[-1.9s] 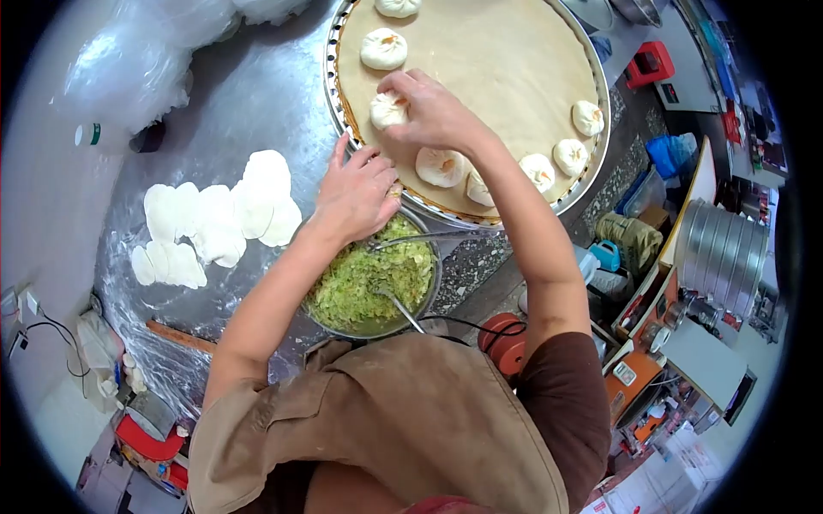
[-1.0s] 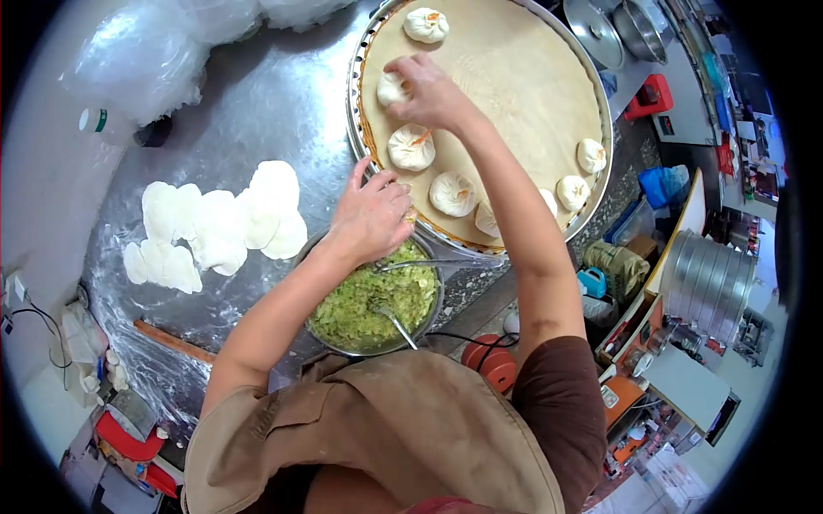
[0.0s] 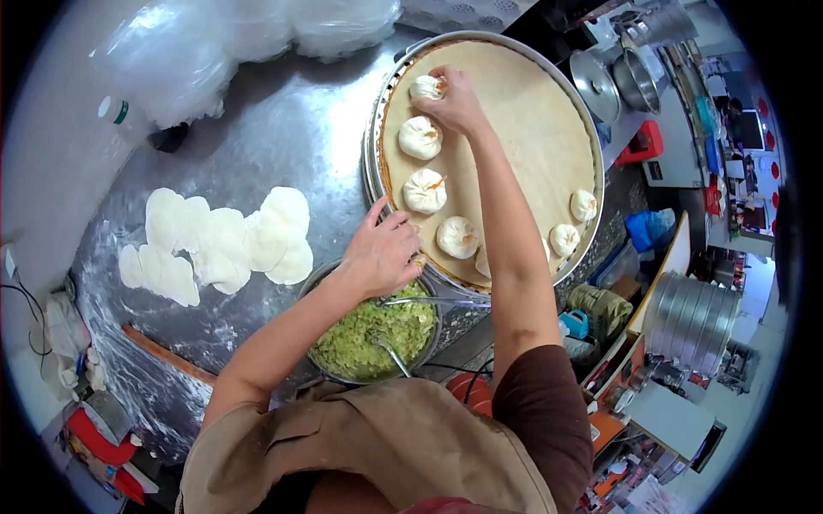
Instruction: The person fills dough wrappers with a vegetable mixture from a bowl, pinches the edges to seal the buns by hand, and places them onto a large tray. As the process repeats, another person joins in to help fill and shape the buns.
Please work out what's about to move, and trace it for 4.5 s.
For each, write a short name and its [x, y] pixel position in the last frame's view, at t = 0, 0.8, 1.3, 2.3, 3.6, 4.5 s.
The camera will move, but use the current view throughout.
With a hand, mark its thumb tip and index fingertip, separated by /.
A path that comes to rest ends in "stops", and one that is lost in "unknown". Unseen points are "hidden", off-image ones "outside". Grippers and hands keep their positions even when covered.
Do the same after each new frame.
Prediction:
dough wrapper shaped into a bun: [176, 279] [180, 278] [189, 299] [290, 380] [299, 367] [354, 368]
small metal spoon: [393, 356] [393, 356] [392, 346] [392, 351] [394, 353] [401, 374]
left hand: [416, 261]/[417, 239] [175, 278]/[164, 275] [168, 310]/[171, 288] [259, 375]/[282, 355] [257, 358]/[294, 340] [320, 341]/[359, 336]
right hand: [417, 100]/[432, 75] [402, 364]/[413, 329] [396, 359]/[400, 352] [406, 360]/[397, 355] [409, 362]/[400, 356] [401, 408]/[402, 406]

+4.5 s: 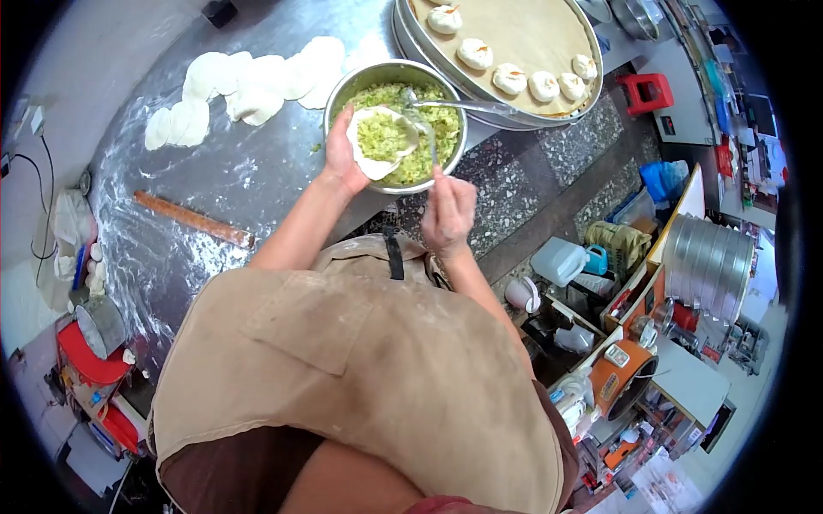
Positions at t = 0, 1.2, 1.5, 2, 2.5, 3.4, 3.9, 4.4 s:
dough wrapper shaped into a bun: [382, 140] [373, 157] [379, 158] [383, 150] [378, 151] [376, 141] [376, 131] [374, 130]
left hand: [351, 106]/[389, 106] [376, 147]/[387, 138] [380, 138]/[394, 140] [384, 143]/[395, 144] [381, 145]/[388, 150] [382, 133]/[395, 129] [366, 128]/[387, 119] [373, 122]/[380, 106]
right hand: [432, 187]/[433, 167] [405, 150]/[409, 150] [411, 151]/[412, 150] [406, 138]/[410, 136] [400, 141]/[404, 138] [399, 138]/[404, 132] [402, 139]/[406, 137] [397, 133]/[402, 130]

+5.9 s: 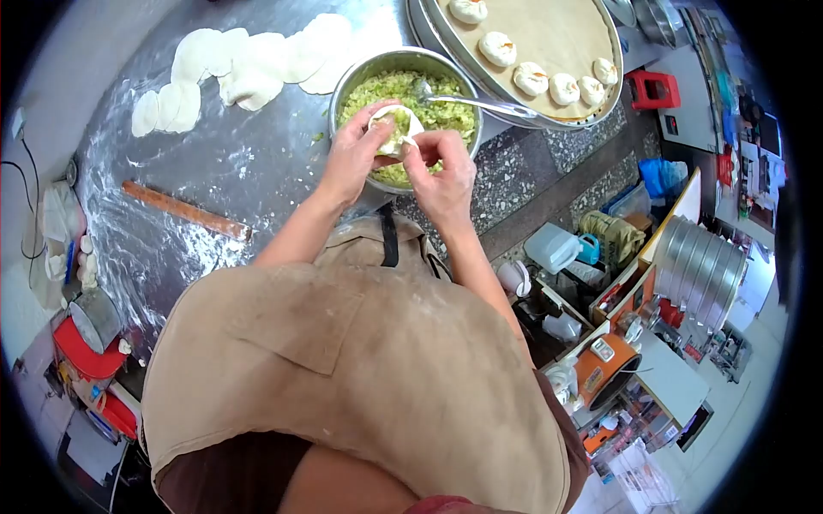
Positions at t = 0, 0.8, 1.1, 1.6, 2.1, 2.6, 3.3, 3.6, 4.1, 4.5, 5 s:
dough wrapper shaped into a bun: [393, 131] [395, 142] [401, 141] [400, 147] [395, 158] [431, 137] [411, 142] [400, 161] [373, 180] [375, 199] [378, 203]
left hand: [388, 119]/[397, 104] [392, 136]/[409, 117] [392, 130]/[412, 113] [395, 136]/[413, 123] [392, 145]/[413, 137] [392, 120]/[399, 108] [413, 128]/[423, 114] [395, 128]/[424, 130] [324, 130]/[389, 135] [357, 129]/[411, 160] [379, 140]/[413, 169]
right hand: [413, 144]/[421, 141] [414, 148]/[422, 145] [418, 149]/[425, 142] [415, 152]/[420, 141] [410, 157]/[411, 141] [453, 148]/[455, 141] [424, 159]/[430, 146] [419, 166]/[424, 156] [397, 189]/[403, 178] [400, 212]/[398, 203] [402, 220]/[391, 205]

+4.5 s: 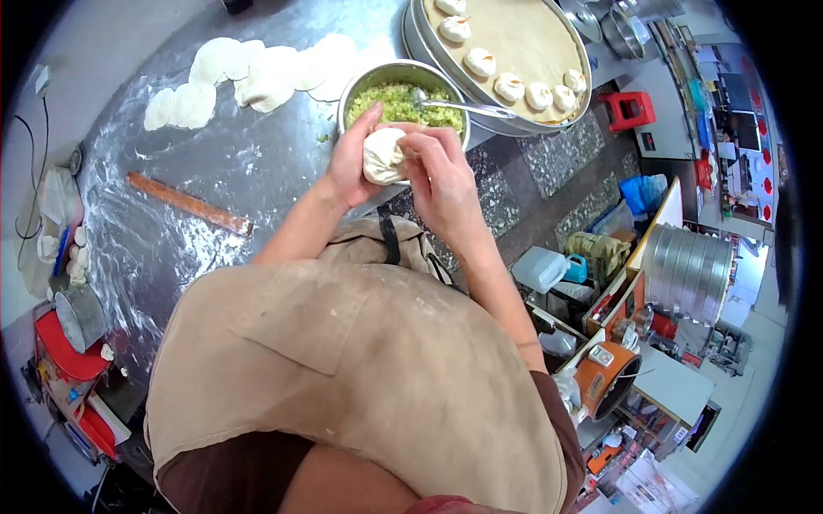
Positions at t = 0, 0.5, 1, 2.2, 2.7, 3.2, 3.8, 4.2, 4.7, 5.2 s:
dough wrapper shaped into a bun: [386, 155] [386, 167] [381, 136] [372, 172] [337, 150] [343, 130] [378, 128] [382, 115] [376, 93] [378, 99]
left hand: [371, 103]/[416, 126] [388, 116]/[416, 140] [347, 98]/[406, 108] [356, 152]/[390, 171] [309, 131]/[352, 143] [316, 114]/[357, 121] [348, 100]/[391, 112] [353, 92]/[396, 100] [346, 86]/[389, 91] [349, 85]/[393, 92]
right hand: [408, 163]/[408, 150] [409, 175]/[400, 157] [389, 149]/[398, 151] [388, 199]/[392, 189] [394, 137]/[393, 132] [391, 132]/[392, 130] [386, 146]/[390, 140] [408, 125]/[412, 114] [395, 117]/[398, 105] [387, 127]/[393, 113]

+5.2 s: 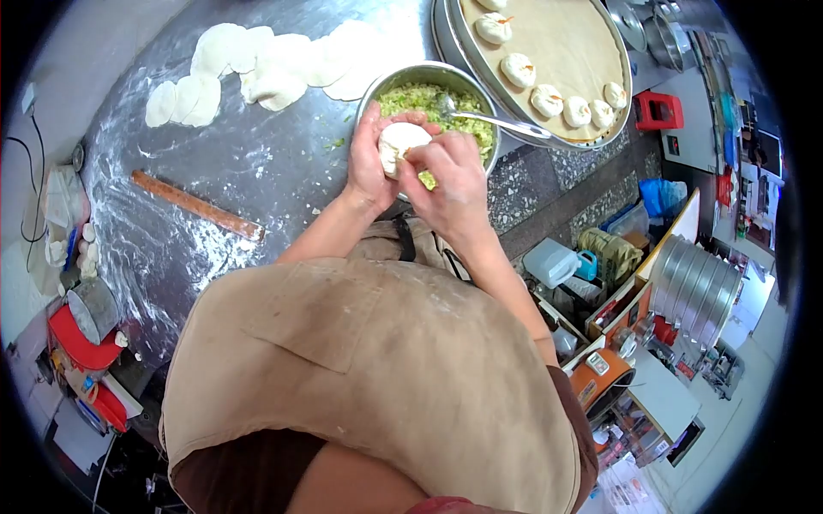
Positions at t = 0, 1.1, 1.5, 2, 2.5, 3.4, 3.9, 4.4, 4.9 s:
dough wrapper shaped into a bun: [404, 150] outside stops
round dough wrapper: [161, 105] [161, 105] [161, 105] [169, 111] [151, 109] [344, 172] [417, 160] [342, 160] [394, 163]
small metal spoon: [445, 167] [445, 167] [445, 167] [445, 167] [434, 155] [445, 175] [426, 179] [434, 182] [479, 187]
left hand: [369, 104]/[421, 115] [253, 60]/[252, 50] [174, 124]/[168, 123] [162, 112]/[157, 121] [129, 133]/[138, 99] [325, 147]/[350, 133] [382, 121]/[424, 124] [303, 132]/[348, 125] [362, 125]/[406, 127]
right hand: [412, 168]/[420, 155] outside outside [473, 183]/[499, 162] [442, 162]/[446, 154] [465, 177]/[454, 173] [433, 219]/[435, 205] [445, 187]/[441, 183] [491, 200]/[486, 188]

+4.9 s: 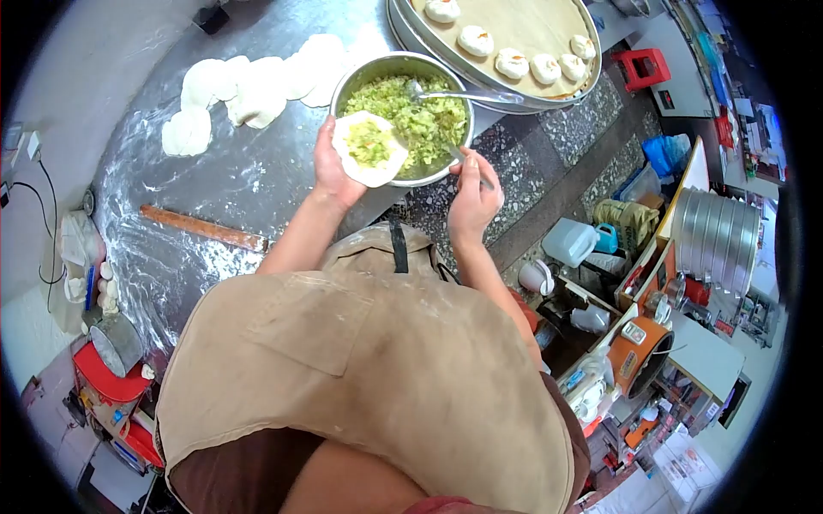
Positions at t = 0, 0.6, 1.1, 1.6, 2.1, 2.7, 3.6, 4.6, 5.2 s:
round dough wrapper: [369, 148] [386, 127] [358, 125] [365, 133] [373, 169] [381, 172] [389, 153] [386, 156] [401, 131]
small metal spoon: [455, 153] [405, 143] [424, 149] [436, 115] hidden hidden hidden hidden [434, 185]
left hand: [330, 117]/[373, 112] [342, 96]/[384, 86] [317, 99]/[361, 89] [317, 119]/[356, 98] [327, 172]/[349, 140] [330, 187]/[354, 145] [357, 167]/[382, 137] [347, 164]/[364, 143] [379, 122]/[392, 103]
right hand: [467, 160]/[460, 151] [418, 184]/[418, 169] [443, 193]/[431, 178] [471, 134]/[455, 125] [455, 151]/[436, 135] [397, 142]/[368, 147] [383, 117]/[367, 117] [386, 122]/[381, 128] [420, 101]/[416, 100]

